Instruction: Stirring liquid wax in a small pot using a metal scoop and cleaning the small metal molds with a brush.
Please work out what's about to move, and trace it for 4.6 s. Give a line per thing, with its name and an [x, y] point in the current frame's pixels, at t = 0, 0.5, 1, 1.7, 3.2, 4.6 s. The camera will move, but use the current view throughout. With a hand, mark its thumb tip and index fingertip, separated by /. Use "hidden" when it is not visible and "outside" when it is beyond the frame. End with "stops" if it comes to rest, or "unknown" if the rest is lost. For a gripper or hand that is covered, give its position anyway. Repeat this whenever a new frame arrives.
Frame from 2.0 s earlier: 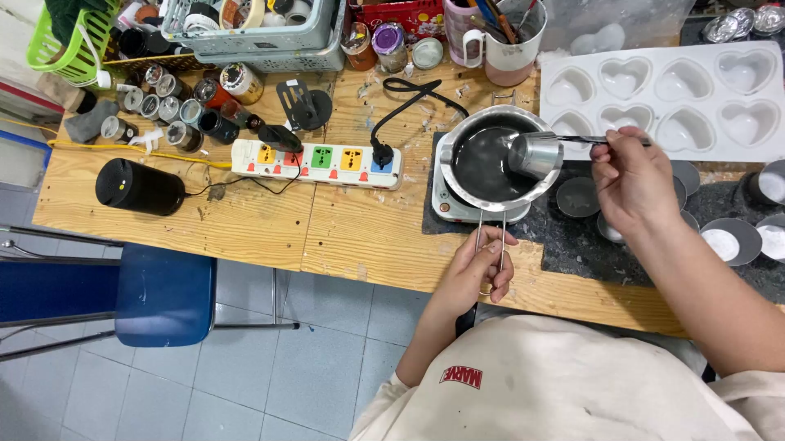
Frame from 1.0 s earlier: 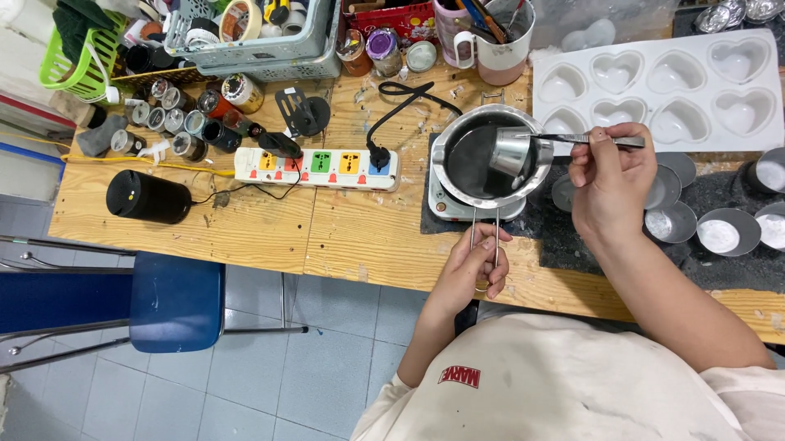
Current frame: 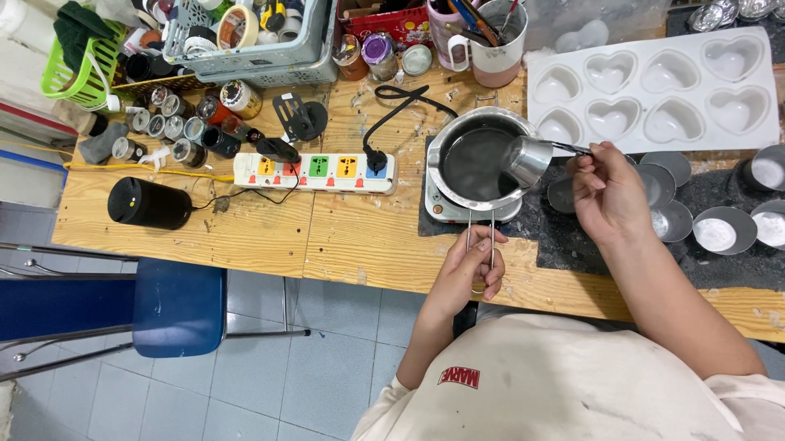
metal tweezers: [574, 149] [673, 147] outside outside [532, 151] [525, 168]
small round metal mold cup: [526, 160] [584, 154] [741, 182] [729, 182] [703, 186] [703, 186]
small round metal mold cup: [657, 185] [657, 185] [657, 185] [657, 185] [485, 165] [496, 168]
right hand: [595, 146]/[602, 148] [693, 144]/[707, 154] outside outside [528, 156]/[534, 143] [523, 182]/[522, 165]

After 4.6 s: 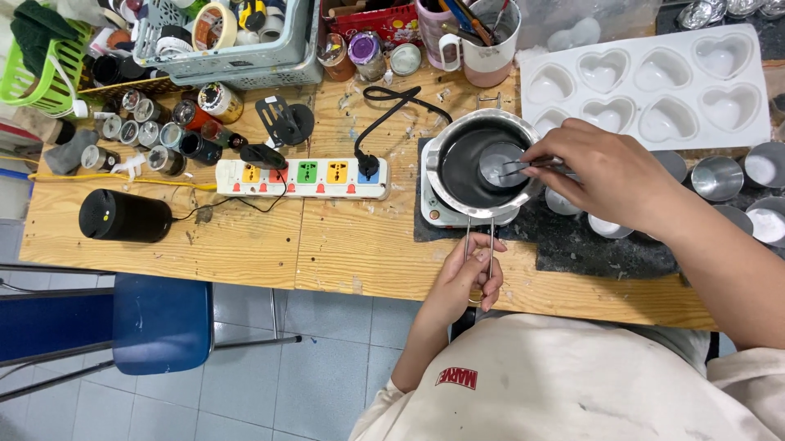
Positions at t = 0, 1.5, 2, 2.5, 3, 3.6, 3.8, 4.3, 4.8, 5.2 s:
metal tweezers: [535, 164] [515, 166] [529, 170] [504, 189] [489, 160] [502, 148] [508, 141] [518, 158] [522, 153] [527, 145]
small round metal mold cup: [503, 165] [501, 163] [487, 159] [485, 162] [484, 172] [467, 182] [468, 184] [466, 177] stops
right hand: [533, 179]/[531, 161] [516, 180]/[516, 165] [521, 183]/[518, 169] [491, 201]/[483, 185] [482, 172]/[482, 157] [505, 162]/[499, 149] [509, 153]/[501, 143] [518, 172]/[507, 160] [527, 167]/[522, 153] [530, 159]/[523, 147]

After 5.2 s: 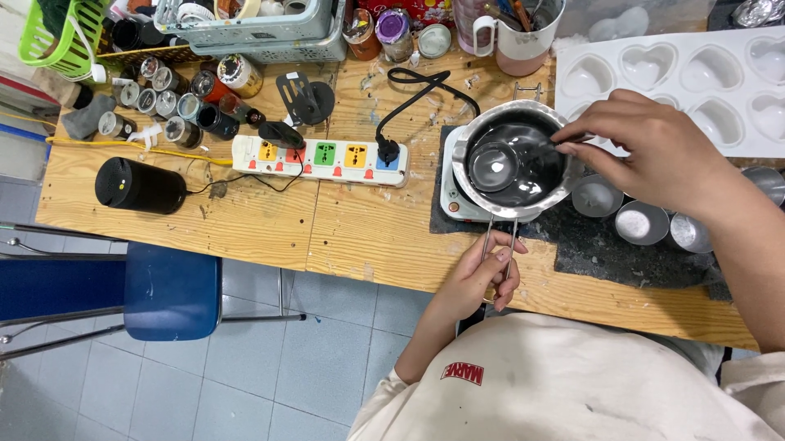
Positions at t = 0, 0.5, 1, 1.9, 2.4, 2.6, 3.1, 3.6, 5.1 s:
metal tweezers: [567, 141] [539, 165] [553, 148] [568, 118] [532, 129] [525, 121] [549, 161] [549, 150] [568, 120]
small round metal mold cup: [492, 167] [493, 158] [518, 146] [531, 178] [521, 181] [521, 182] [503, 180] [499, 150] [510, 176]
right hand: [568, 156]/[562, 142] [549, 176]/[535, 163] [572, 155]/[563, 143] [569, 123]/[578, 110] [539, 139]/[536, 125] [532, 132]/[527, 117] [550, 167]/[542, 154] [562, 161]/[554, 149] [580, 115]/[585, 104]

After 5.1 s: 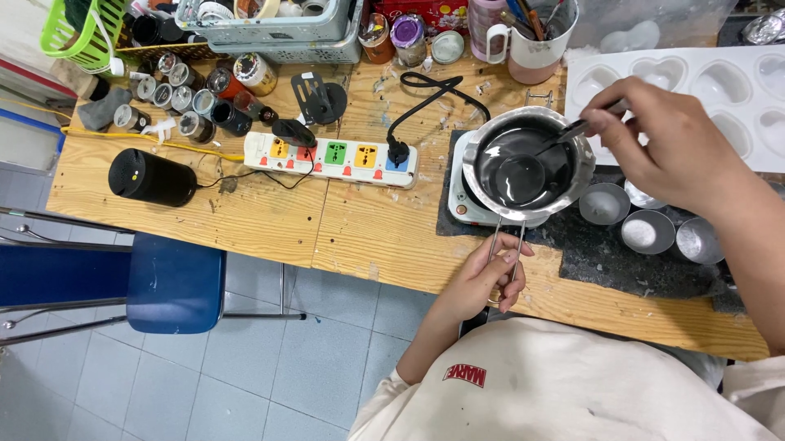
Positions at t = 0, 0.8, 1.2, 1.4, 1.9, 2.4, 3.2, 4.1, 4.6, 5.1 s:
metal tweezers: [579, 126] [529, 172] [544, 157] [554, 147] [531, 160] [542, 149] [546, 147] [594, 152] [579, 181] [562, 175]
small round metal mold cup: [520, 179] [513, 178] [516, 173] [519, 173] [517, 169] [518, 166] [526, 167] [540, 177] [538, 156] [528, 146]
right hand: [591, 121]/[596, 110] [523, 181]/[528, 169] [536, 170]/[538, 150] [543, 161]/[544, 143] [528, 176]/[524, 158] [538, 161]/[535, 144] [545, 157]/[542, 138] [577, 160]/[587, 142] [584, 187]/[580, 198] [569, 179]/[562, 193]

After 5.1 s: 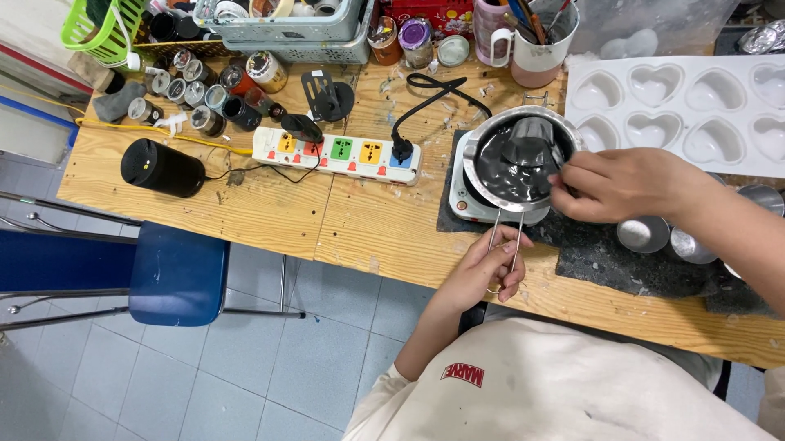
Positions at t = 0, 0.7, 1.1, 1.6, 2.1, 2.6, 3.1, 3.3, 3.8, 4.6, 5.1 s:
metal tweezers: [561, 169] [563, 172] [588, 138] [578, 154] [582, 180] [580, 209] [581, 208] [585, 193] [581, 151] [513, 152] [556, 150]
small round metal mold cup: [529, 141] [522, 180] [542, 157] [538, 133] [539, 146] [533, 178] [535, 178] [542, 169] [538, 151] [526, 185] [548, 156]
right hand: [568, 174]/[560, 186] [559, 188]/[558, 178] [586, 145]/[599, 130] [586, 171]/[586, 178] [584, 183]/[587, 201] [583, 221]/[593, 235] [587, 222]/[596, 239] [588, 210]/[600, 219] [572, 160]/[575, 144] [502, 168]/[505, 158] [554, 154]/[553, 148]

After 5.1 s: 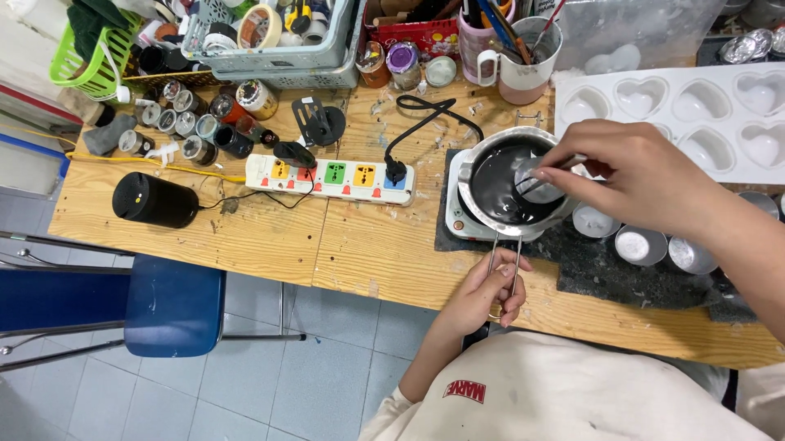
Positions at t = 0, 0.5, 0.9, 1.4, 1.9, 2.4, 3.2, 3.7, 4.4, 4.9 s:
metal tweezers: [547, 174] [543, 203] [509, 185] [513, 181] [545, 182] [500, 185] [517, 186] [550, 194] [502, 182] [510, 179]
small round metal mold cup: [540, 180] [539, 168] [536, 163] [540, 164] [534, 166] [533, 166] [532, 165] [537, 169] hidden hidden
right hand: [545, 178]/[545, 172] [535, 216]/[530, 201] [512, 192]/[512, 182] [522, 177]/[527, 169] [538, 194]/[541, 182] [494, 196]/[495, 184] [526, 189]/[524, 180] [564, 192]/[560, 189] [497, 193]/[501, 181] [513, 185]/[516, 174]

